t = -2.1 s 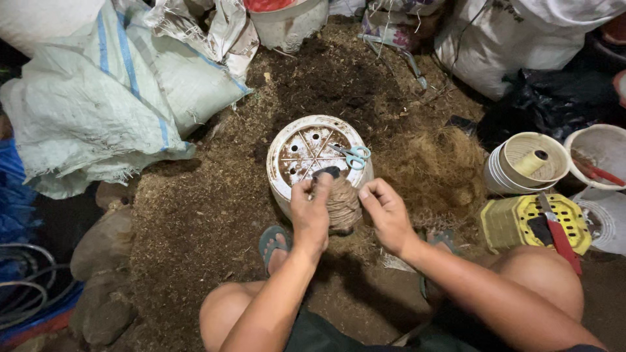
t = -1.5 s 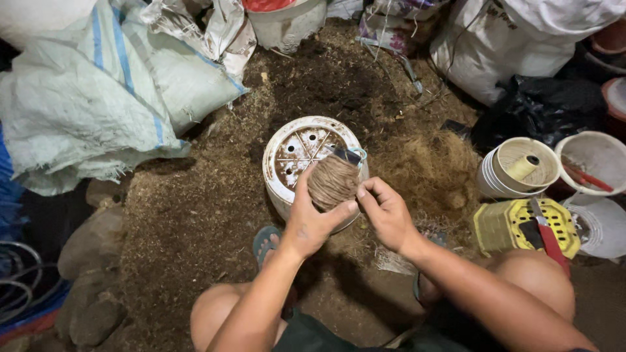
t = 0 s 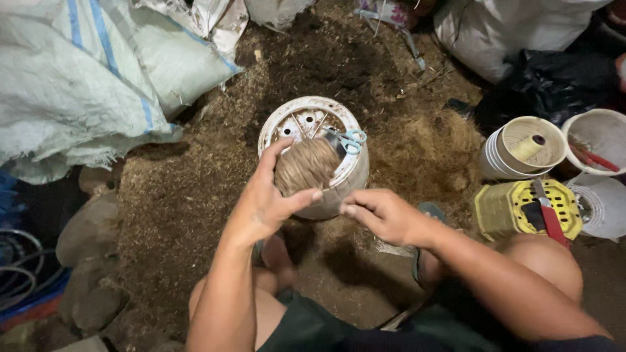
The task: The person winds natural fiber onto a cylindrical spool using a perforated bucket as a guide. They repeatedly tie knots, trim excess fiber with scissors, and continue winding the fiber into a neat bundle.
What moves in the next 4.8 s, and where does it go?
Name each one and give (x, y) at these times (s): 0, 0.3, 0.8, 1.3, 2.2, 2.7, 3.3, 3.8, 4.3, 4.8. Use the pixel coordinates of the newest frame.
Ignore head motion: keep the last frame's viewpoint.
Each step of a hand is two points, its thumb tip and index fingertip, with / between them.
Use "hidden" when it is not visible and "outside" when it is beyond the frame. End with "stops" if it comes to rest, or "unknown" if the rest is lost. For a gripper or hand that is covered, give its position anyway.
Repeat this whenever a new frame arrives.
black spool wound with brown fiber twine: (306, 166) (332, 205) (330, 189) (316, 165) outside outside (321, 144) (290, 168) (361, 221) (328, 162)
left hand: (322, 197)/(293, 141) (327, 238)/(330, 191) (307, 213)/(334, 165) (289, 174)/(315, 149) outside outside (298, 145)/(338, 143) (304, 197)/(275, 158) (360, 255)/(347, 189) (330, 169)/(315, 153)
right hand: (349, 212)/(346, 213) (386, 214)/(382, 205) (361, 199)/(356, 192) (360, 191)/(357, 190) unknown

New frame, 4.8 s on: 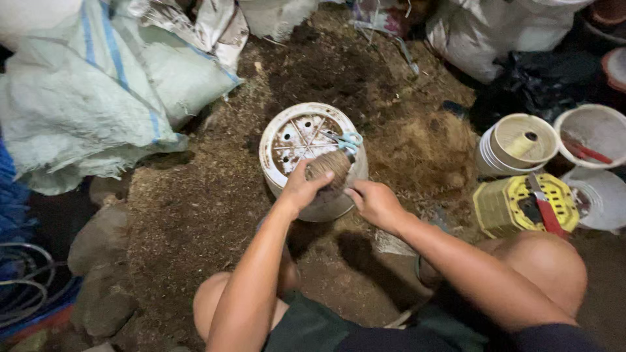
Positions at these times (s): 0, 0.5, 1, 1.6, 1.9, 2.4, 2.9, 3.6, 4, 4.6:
black spool wound with brown fiber twine: (330, 169) (321, 176) (316, 180) (311, 173) stops
left hand: (331, 175)/(316, 161) (310, 162)/(302, 152) (317, 167)/(320, 155) (343, 175)/(343, 173) (330, 163)/(332, 165) (328, 164)/(328, 160) (333, 173)/(336, 166) (351, 170)/(352, 167) (362, 167)/(359, 168) (346, 171)/(351, 175)
right hand: (349, 194)/(352, 194) (339, 190)/(341, 188) (343, 191)/(342, 193) (354, 161)/(352, 165) (416, 138)/(415, 140) (470, 190)/(473, 191) (447, 192)/(454, 191) (432, 139)/(432, 134) (364, 156)/(363, 155) (385, 169)/(384, 169)

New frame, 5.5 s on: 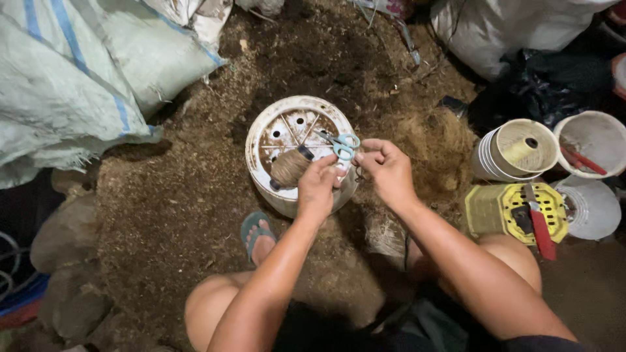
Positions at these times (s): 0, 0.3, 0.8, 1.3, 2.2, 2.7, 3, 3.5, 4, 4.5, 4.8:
left hand: (334, 169)/(336, 158) (334, 168)/(334, 157) (337, 162)/(336, 164) (335, 163)/(332, 161) (339, 176)/(340, 177) (351, 180)/(352, 176) (352, 181)/(351, 184) (330, 165)/(335, 162) (345, 180)/(342, 173) (338, 176)/(337, 175) (332, 165)/(327, 162)
right hand: (360, 156)/(361, 151) (368, 152)/(368, 150) (352, 157)/(350, 158) (341, 164)/(340, 166) (347, 174)/(345, 168) (359, 166)/(362, 167) (364, 169)/(365, 169) (348, 174)/(355, 175) (346, 169)/(353, 177) (343, 173)/(343, 174) (342, 172)/(343, 176)

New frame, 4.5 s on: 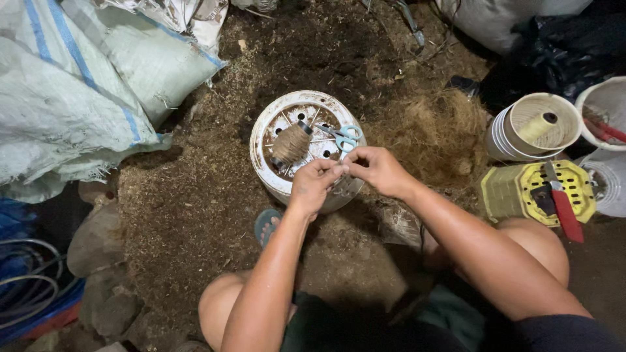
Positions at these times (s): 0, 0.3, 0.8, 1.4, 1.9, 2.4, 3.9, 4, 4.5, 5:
left hand: (341, 170)/(340, 169) (334, 160)/(329, 158) (336, 167)/(338, 163) (334, 166)/(340, 169) (333, 160)/(340, 162) (342, 161)/(341, 159) (344, 167)/(344, 159) (346, 174)/(351, 166) (354, 171)/(351, 168) (355, 170)/(352, 163)
right hand: (345, 168)/(345, 168) (343, 167)/(345, 170) (346, 166)/(348, 163) (344, 168)/(346, 165) (341, 174)/(341, 163) (352, 146)/(351, 146) (344, 159)/(355, 167) (349, 163)/(356, 175) (359, 161)/(361, 171) (362, 159)/(363, 173)

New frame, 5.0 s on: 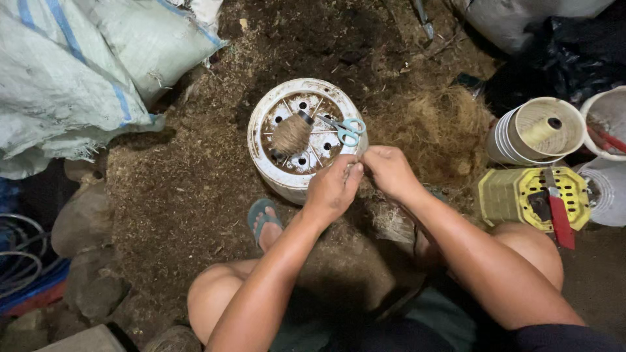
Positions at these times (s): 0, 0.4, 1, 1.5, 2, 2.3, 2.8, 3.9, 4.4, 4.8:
left hand: (359, 168)/(356, 160) (354, 166)/(352, 164) (338, 145)/(330, 153) (336, 146)/(329, 150) (345, 149)/(330, 150) (337, 148)/(325, 151) (334, 142)/(326, 145) (361, 168)/(363, 174) (367, 174)/(364, 169) (346, 157)/(348, 154)
right hand: (366, 156)/(366, 170) (374, 152)/(373, 160) (346, 176)/(354, 180) (342, 185)/(354, 192) (345, 184)/(353, 187) (343, 188)/(352, 193) (347, 179)/(349, 184) (365, 158)/(367, 168) (369, 156)/(374, 167) (365, 145)/(370, 154)

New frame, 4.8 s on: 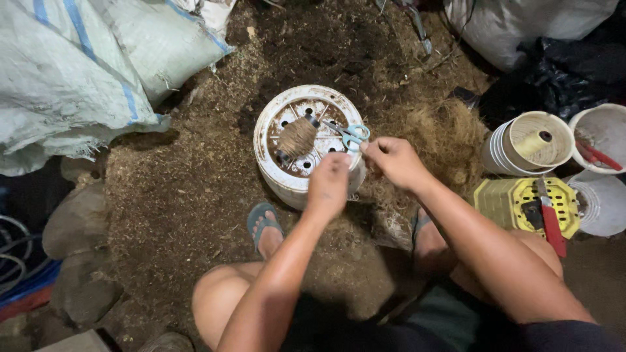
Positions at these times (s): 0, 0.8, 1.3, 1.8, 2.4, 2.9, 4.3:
black spool wound with brown fiber twine: (296, 138) (296, 138) (296, 138) (296, 138) (297, 142) (300, 136) (369, 204)
small scissors with light blue handles: (350, 136) (370, 154) (360, 175) (369, 166) (340, 133) (352, 133) (352, 133)
left hand: (346, 161)/(348, 159) (328, 140)/(327, 134) (332, 150)/(328, 140) (326, 144)/(328, 136) (278, 151)/(267, 140) (307, 154)/(280, 122) (351, 237)/(362, 171)
right hand: (364, 150)/(368, 160) (368, 157)/(364, 143) (356, 182)/(350, 164) (362, 166)/(358, 153) (357, 141)/(357, 138) (309, 152)/(307, 154) (354, 151)/(349, 154)

